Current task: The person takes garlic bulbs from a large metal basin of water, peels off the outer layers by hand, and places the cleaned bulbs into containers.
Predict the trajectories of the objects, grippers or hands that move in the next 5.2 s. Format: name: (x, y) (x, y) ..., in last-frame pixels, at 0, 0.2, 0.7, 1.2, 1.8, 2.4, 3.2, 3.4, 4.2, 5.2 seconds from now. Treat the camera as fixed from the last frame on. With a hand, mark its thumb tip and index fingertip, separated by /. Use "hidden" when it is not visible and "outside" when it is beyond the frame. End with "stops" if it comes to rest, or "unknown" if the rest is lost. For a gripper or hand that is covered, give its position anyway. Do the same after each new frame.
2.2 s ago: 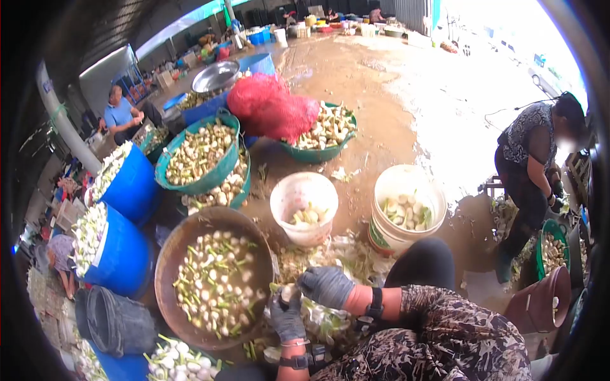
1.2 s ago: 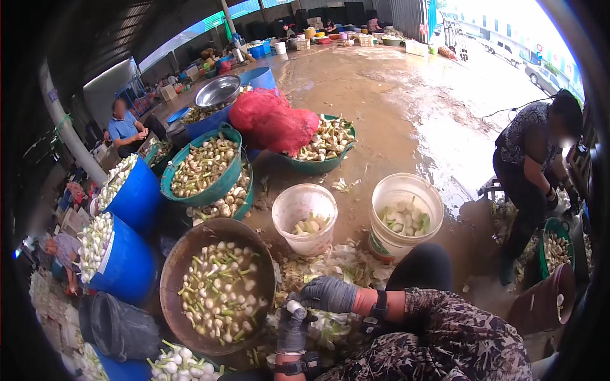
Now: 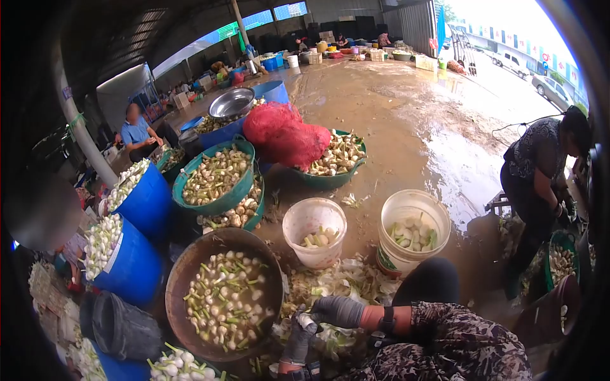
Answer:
garlic bulb with green stalk: (307, 323) (310, 320) (305, 311) (308, 301) (317, 303) (317, 298) (308, 298) (310, 297) (304, 244) hidden
left hand: (314, 322)/(307, 310) (317, 321)/(311, 311) (305, 315)/(301, 304) (314, 309)/(313, 303) (308, 302)/(307, 294) (305, 301)/(306, 299) (284, 306)/(284, 303) (298, 306)/(295, 304) (309, 313)/(305, 309) (256, 327)/(250, 322)
right hand: (314, 316)/(316, 310) (315, 314)/(318, 310) (315, 310)/(315, 305) (316, 296)/(316, 298) (316, 312)/(325, 324) (322, 318)/(325, 314) (312, 311)/(320, 314) (314, 311)/(322, 307) (311, 239)/(301, 249) (247, 300)/(250, 293)

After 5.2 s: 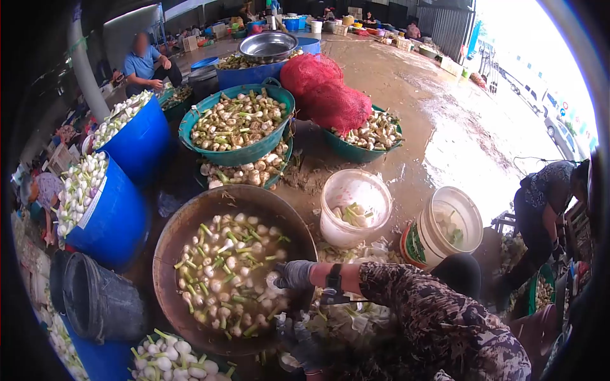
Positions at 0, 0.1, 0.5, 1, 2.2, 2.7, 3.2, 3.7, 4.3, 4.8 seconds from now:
garlic bulb with green stalk: (275, 282) (290, 297) (331, 311) (357, 302) (370, 298) (376, 304) (373, 307) (355, 313) (311, 315) (378, 243)
left hand: (298, 323)/(286, 315) (301, 321)/(287, 311) (335, 317)/(320, 304) (362, 307)/(346, 294) (373, 305)/(354, 289) (376, 308)/(370, 291) (387, 314)/(372, 291) (353, 306)/(364, 298) (297, 313)/(311, 308) (363, 298)/(360, 289)
right hand: (277, 285)/(277, 273) (291, 296)/(287, 285) (358, 297)/(352, 288) (372, 288)/(373, 287) (387, 287)/(387, 283) (391, 298)/(385, 288) (382, 295)/(382, 290) (368, 315)/(364, 312) (377, 337)/(372, 333) (370, 239)/(369, 232)

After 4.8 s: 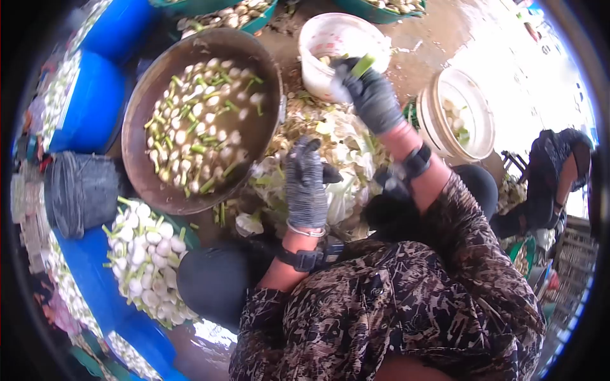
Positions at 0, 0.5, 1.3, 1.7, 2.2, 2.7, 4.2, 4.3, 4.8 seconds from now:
garlic bulb with green stalk: hidden (247, 88) (275, 160) (308, 157) (308, 152) (315, 163) (343, 39) hidden hidden
garlic bulb with green stalk: hidden hidden hidden hidden (257, 115) (257, 115) (257, 115) (257, 115) (242, 122)
left hand: (311, 151)/(315, 141) (255, 167)/(259, 156) (273, 163)/(279, 153) (310, 158)/(301, 147) (309, 157)/(305, 140) (326, 171)/(320, 146) (276, 166)/(260, 148) (266, 168)/(252, 151) (239, 171)/(225, 157)
right hand: (334, 72)/(338, 65) (246, 97)/(254, 89) (291, 171)/(269, 142) (335, 148)/(338, 144) (358, 117)/(359, 116) (334, 155)/(334, 148) (348, 32)/(319, 46) (291, 51)/(281, 64) (251, 127)/(246, 120)

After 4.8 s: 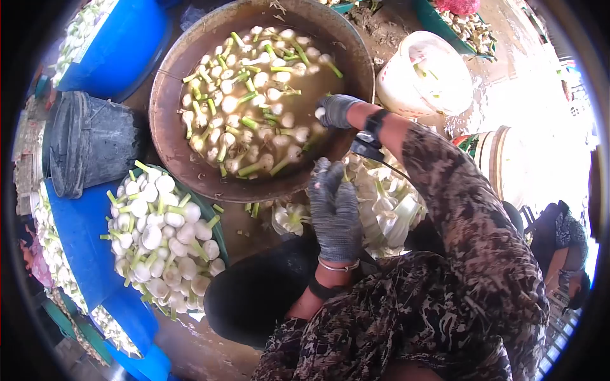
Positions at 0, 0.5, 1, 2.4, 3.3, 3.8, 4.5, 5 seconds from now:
garlic bulb with green stalk: (320, 113) (404, 188) (432, 197) (451, 221) (442, 215) (441, 227) (459, 92) hidden
left hand: (347, 183)/(327, 159) (388, 186)/(388, 172) (427, 193)/(420, 178) (452, 223)/(452, 206) (439, 222)/(439, 197) (438, 215)/(438, 203) (344, 174)/(356, 171) (335, 167)/(353, 179)
right hand: (328, 121)/(320, 111) (416, 195)/(410, 173) (443, 197)/(444, 191) (449, 218)/(451, 209) (441, 218)/(436, 211) (431, 189)/(434, 175) (459, 101)/(446, 112) (323, 69)/(329, 70)

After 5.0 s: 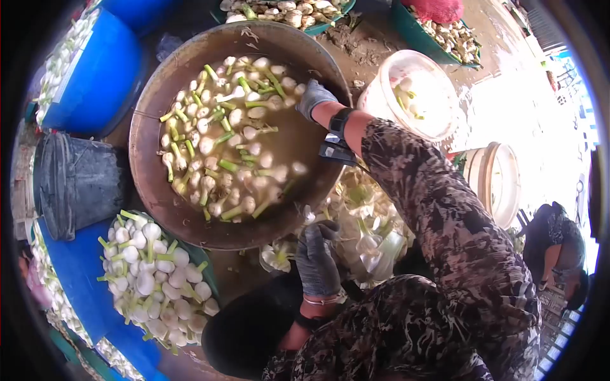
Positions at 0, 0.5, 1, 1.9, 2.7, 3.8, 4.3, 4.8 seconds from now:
garlic bulb with green stalk: (301, 90) (287, 155) (374, 220) (395, 231) (412, 251) (474, 231) hidden hidden
left hand: (310, 225)/(330, 235) (300, 213)/(302, 195) (373, 230)/(363, 208) (393, 231)/(394, 214) (429, 261)/(415, 222) (407, 249)/(410, 239) (380, 231)/(371, 214) (327, 222)/(317, 207)
right hand: (299, 102)/(306, 101) (307, 158)/(300, 145) (410, 214)/(410, 206) (455, 241)/(462, 223) (422, 254)/(423, 241) (478, 229)/(479, 224) (364, 157)/(362, 143) (294, 179)/(290, 165)

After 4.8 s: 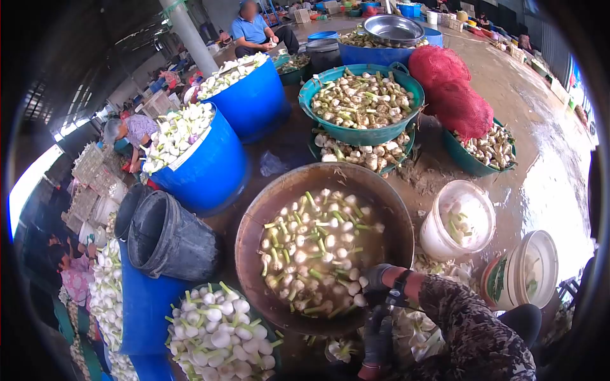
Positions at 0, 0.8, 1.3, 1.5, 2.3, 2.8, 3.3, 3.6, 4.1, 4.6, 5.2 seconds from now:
garlic bulb with green stalk: (365, 282) (431, 326) (444, 325) (428, 320) (431, 334) (409, 328) (539, 268) hidden hidden hidden hidden
garlic bulb with green stalk: hidden hidden hidden hidden hidden hidden hidden hidden (365, 274) (421, 323) (437, 329)
left hand: (387, 316)/(382, 306) (432, 331)/(425, 318) (436, 333)/(440, 322) (420, 323)/(425, 308) (436, 343)/(435, 324) (405, 317)/(414, 324) (451, 349)/(452, 329) (433, 333)/(431, 322) (396, 328)/(392, 316) (416, 326)/(417, 315) (438, 330)/(435, 322)
right hand: (366, 289)/(365, 279) (453, 325)/(455, 318) (458, 303)/(454, 305) (458, 300)/(459, 287) (439, 330)/(443, 322) (417, 356)/(418, 344) (529, 270)/(531, 262) (445, 271)/(439, 261) (366, 285)/(365, 275) (420, 335)/(419, 309) (452, 321)/(455, 319)

